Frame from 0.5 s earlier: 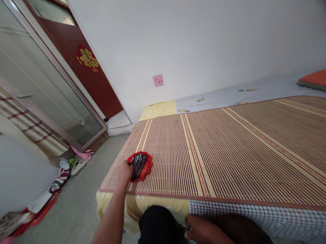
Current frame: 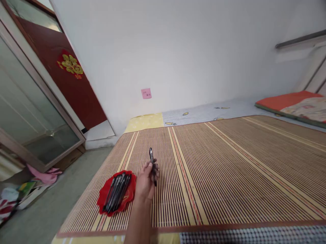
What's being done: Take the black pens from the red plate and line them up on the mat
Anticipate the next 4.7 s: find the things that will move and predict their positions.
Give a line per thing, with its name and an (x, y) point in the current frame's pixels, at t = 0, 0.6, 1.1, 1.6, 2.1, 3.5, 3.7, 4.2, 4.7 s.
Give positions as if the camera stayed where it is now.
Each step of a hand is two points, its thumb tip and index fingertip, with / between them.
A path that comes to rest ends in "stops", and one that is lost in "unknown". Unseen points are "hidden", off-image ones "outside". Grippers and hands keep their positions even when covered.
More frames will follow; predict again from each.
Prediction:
black pen: (153, 167) (163, 157) (173, 168) (179, 170) (192, 178) (176, 169) (175, 169) (177, 166) (181, 169)
clear and black pen cap: (151, 153) (163, 143) (176, 156) (182, 157) (214, 149) hidden hidden hidden hidden
left hand: (153, 163)/(152, 162) (163, 153)/(167, 154) (174, 161)/(179, 165) (182, 163)/(182, 168) (192, 170)/(191, 177) (177, 165)/(177, 163) (179, 164)/(177, 163) (183, 166)/(178, 166) (183, 164)/(182, 169)

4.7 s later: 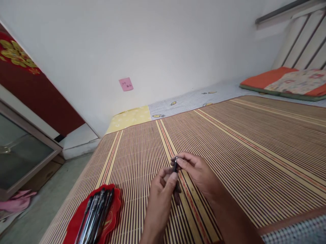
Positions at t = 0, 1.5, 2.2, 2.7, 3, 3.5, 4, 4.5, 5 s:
black pen: (175, 178) (175, 183) (157, 172) (160, 174) (165, 182) (168, 183) (168, 177) (168, 177) (162, 173)
thin pen ink refill: hidden hidden (195, 162) (177, 166) (179, 169) (181, 170) (182, 169) (181, 167) (171, 176)
left hand: (176, 172)/(176, 177) (175, 171)/(184, 179) (168, 170)/(168, 173) (174, 175)/(171, 176) (175, 176)/(175, 179) (179, 177)/(177, 179) (184, 178)/(177, 177) (183, 175)/(179, 176) (172, 170)/(170, 167)
right hand: (175, 159)/(172, 162) (178, 160)/(173, 159) (205, 143)/(205, 141) (180, 155)/(177, 153) (184, 157)/(178, 154) (186, 157)/(180, 154) (182, 160)/(180, 159) (182, 155)/(180, 156) (170, 161)/(171, 162)

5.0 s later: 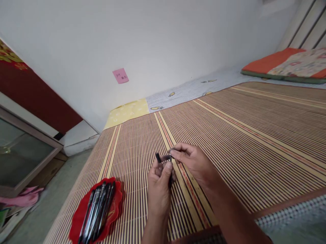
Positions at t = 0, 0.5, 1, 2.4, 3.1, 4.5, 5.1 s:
black pen: (161, 165) (156, 172) (148, 175) (114, 176) (94, 187) stops
clear and black pen cap: hidden hidden (163, 168) (170, 154) (142, 160) (132, 164) (138, 161)
thin pen ink refill: (170, 167) (157, 174) (147, 176) (116, 175) (95, 183) (98, 184) (96, 185)
left hand: (171, 161)/(169, 158) (158, 159)/(159, 165) (146, 163)/(151, 166) (116, 163)/(118, 168) (93, 169)/(96, 174) (95, 168)/(100, 176) (94, 169)/(96, 178)
right hand: (168, 152)/(169, 154) (169, 150)/(163, 150) (163, 169)/(163, 169) (173, 150)/(168, 147) (144, 158)/(141, 155) (135, 173)/(133, 155) (140, 167)/(135, 161)

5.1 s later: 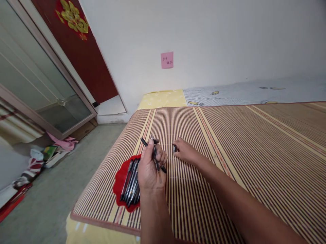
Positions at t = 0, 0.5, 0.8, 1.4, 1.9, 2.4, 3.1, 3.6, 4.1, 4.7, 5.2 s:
black pen: (153, 155) (154, 156) (156, 155) (171, 148) (169, 149) (179, 149) (174, 158) stops
thin pen ink refill: (154, 155) (155, 155) (159, 156) (175, 157) (178, 160) (183, 155) (180, 168) (180, 168) (177, 164) stops
left hand: (154, 138)/(154, 148) (154, 138)/(155, 146) (160, 138)/(158, 145) (177, 142)/(177, 148) (185, 148)/(179, 145) (180, 151)/(187, 150) (175, 164)/(173, 159) (172, 164)/(172, 159) (171, 162)/(173, 158) (173, 163)/(175, 157) (174, 163)/(174, 158)
right hand: (175, 154)/(170, 146) (174, 155)/(169, 144) (174, 148)/(172, 139) (176, 142)/(176, 141) (181, 142)/(182, 142) (179, 139)/(180, 141) (177, 154)/(180, 154) (181, 158)/(179, 157) (179, 160)/(175, 158) (179, 163)/(174, 158) (180, 163)/(174, 159)

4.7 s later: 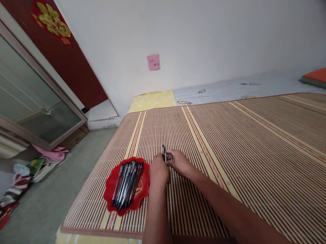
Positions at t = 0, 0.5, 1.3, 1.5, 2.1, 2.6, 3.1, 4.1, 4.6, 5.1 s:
black pen: (164, 159) (164, 158) (165, 161) (165, 160) (164, 159) (159, 158) (166, 168) (166, 171) stops
thin pen ink refill: (167, 163) (167, 164) (170, 170) (171, 169) (173, 167) (169, 168) (171, 173) stops
left hand: (163, 163)/(165, 157) (164, 164)/(164, 158) (161, 163)/(163, 158) (162, 163)/(163, 157) (163, 161)/(161, 154) (159, 159)/(159, 154) (164, 164)/(167, 162) stops
right hand: (169, 162)/(164, 158) (170, 162)/(164, 159) (170, 178)/(166, 175) (173, 190)/(166, 177) (177, 189)/(167, 178) (174, 188)/(162, 178) (175, 190)/(161, 180) (173, 189)/(164, 188) (173, 190)/(166, 191) (173, 191)/(167, 193)

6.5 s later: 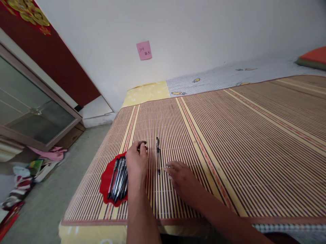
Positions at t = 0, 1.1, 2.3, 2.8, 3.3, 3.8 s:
black pen: hidden hidden (109, 173) (164, 147) (210, 148) (209, 148)
left hand: (143, 144)/(146, 143) (119, 170)/(123, 169) (111, 173)/(112, 177) (167, 145)/(162, 145) (212, 150)/(209, 155) (211, 153)/(207, 161)
right hand: (172, 175)/(163, 173) (234, 129)/(231, 127) (255, 124)/(247, 124) (239, 128)/(229, 129) (211, 139)/(210, 146) (220, 133)/(218, 140)

